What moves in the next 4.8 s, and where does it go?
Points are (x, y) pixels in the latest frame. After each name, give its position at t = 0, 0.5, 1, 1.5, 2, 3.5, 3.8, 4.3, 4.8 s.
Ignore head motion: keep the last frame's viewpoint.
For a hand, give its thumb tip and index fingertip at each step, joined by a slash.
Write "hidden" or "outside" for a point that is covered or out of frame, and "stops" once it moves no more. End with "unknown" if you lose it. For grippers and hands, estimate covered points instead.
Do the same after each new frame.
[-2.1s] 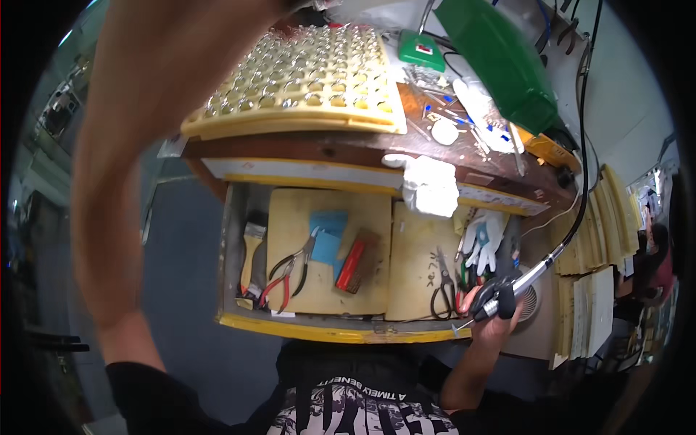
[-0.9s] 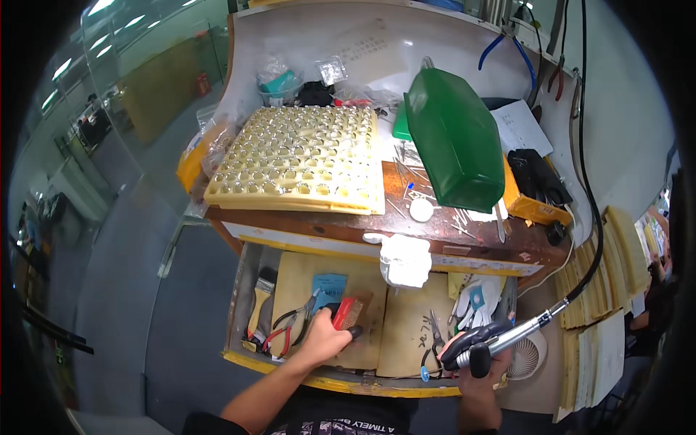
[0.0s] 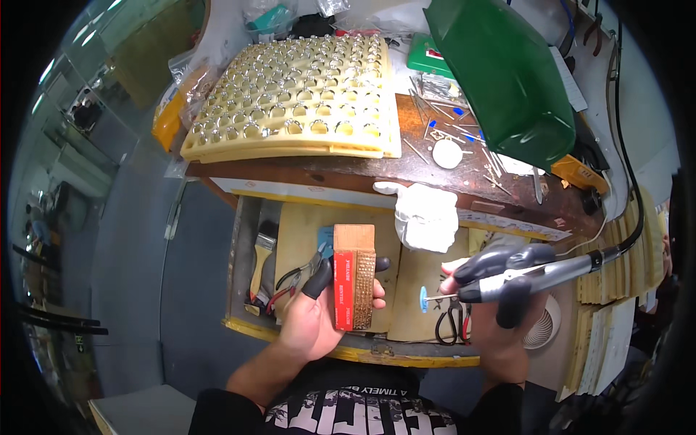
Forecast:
wooden block with red tape and rasp surface: (353, 279) (362, 262) (361, 261) (358, 256) (363, 258) stops
silver rotary handpiece with blue wheel: (524, 281) (522, 282) (512, 273) (508, 265) stops
left hand: (318, 261)/(365, 256) (339, 253)/(374, 238) (336, 254)/(366, 229) (318, 237)/(368, 221) (336, 250)/(374, 224) (341, 267)/(379, 228) (341, 264)/(374, 230) (344, 268)/(379, 228) (345, 268)/(380, 228)
right hand: (503, 281)/(503, 260) (458, 296)/(452, 270) (446, 284)/(465, 258) (440, 270)/(431, 258) (447, 270)/(451, 255) (442, 269)/(447, 255) (434, 280)/(429, 253) (432, 278)/(425, 255) (448, 268)/(439, 267)

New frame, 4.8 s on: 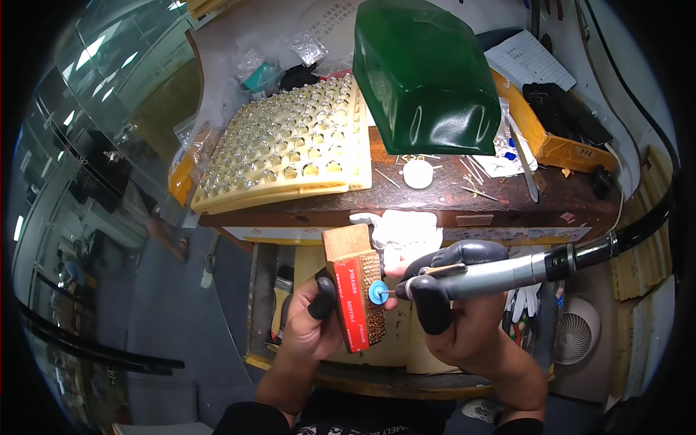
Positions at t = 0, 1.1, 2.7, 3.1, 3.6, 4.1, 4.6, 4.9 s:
right hand: (414, 289)/(413, 289) (407, 298)/(411, 289) (411, 289)/(417, 287) (398, 300)/(399, 276) (411, 289)/(414, 286) (416, 286)/(422, 285) (412, 285)/(416, 286) (413, 287)/(416, 285)

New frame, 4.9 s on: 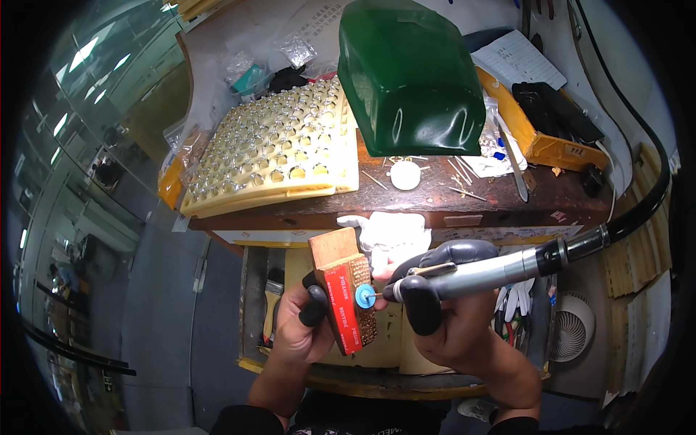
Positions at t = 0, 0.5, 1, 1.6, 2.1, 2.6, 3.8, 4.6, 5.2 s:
right hand: (402, 289)/(406, 287) (389, 301)/(387, 279) (389, 306)/(388, 283) (396, 298)/(389, 283) (394, 296)/(390, 282) (404, 287)/(409, 280) (410, 283)/(410, 280) (405, 288)/(406, 282) (391, 296)/(390, 281)

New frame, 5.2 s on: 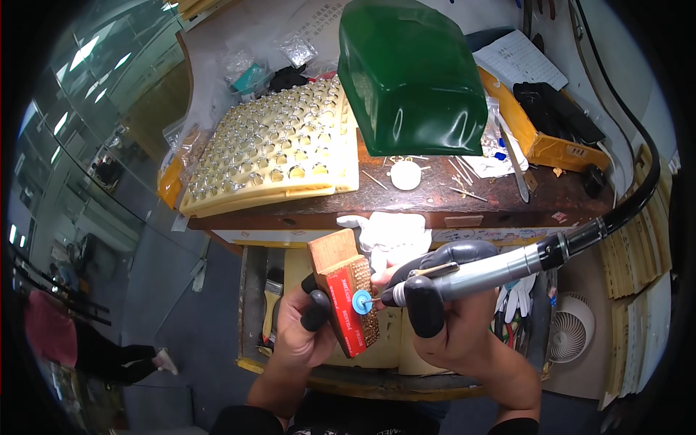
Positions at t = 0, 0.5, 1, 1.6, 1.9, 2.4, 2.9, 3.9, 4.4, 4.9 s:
right hand: (392, 297)/(390, 282) (407, 288)/(408, 286) (408, 282)/(405, 279) (401, 288)/(400, 282) (403, 287)/(406, 283) (405, 286)/(406, 284) (402, 289)/(405, 284) (392, 298)/(390, 283) stops

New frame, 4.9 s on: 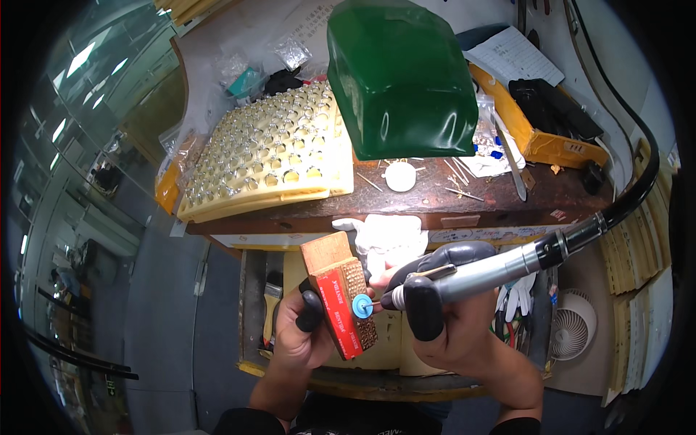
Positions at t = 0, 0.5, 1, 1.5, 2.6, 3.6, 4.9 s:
silver rotary handpiece with blue wheel: (484, 272) (480, 274) (478, 256) stops
left hand: (304, 310)/(338, 268) (302, 304)/(338, 263) (291, 280)/(342, 258) (296, 288)/(341, 259) unknown
right hand: (388, 302)/(387, 286) (392, 285)/(386, 278) (396, 271)/(387, 274) (396, 273)/(388, 273) (395, 276)/(392, 274) (393, 274)/(384, 270) (395, 275)/(386, 271)

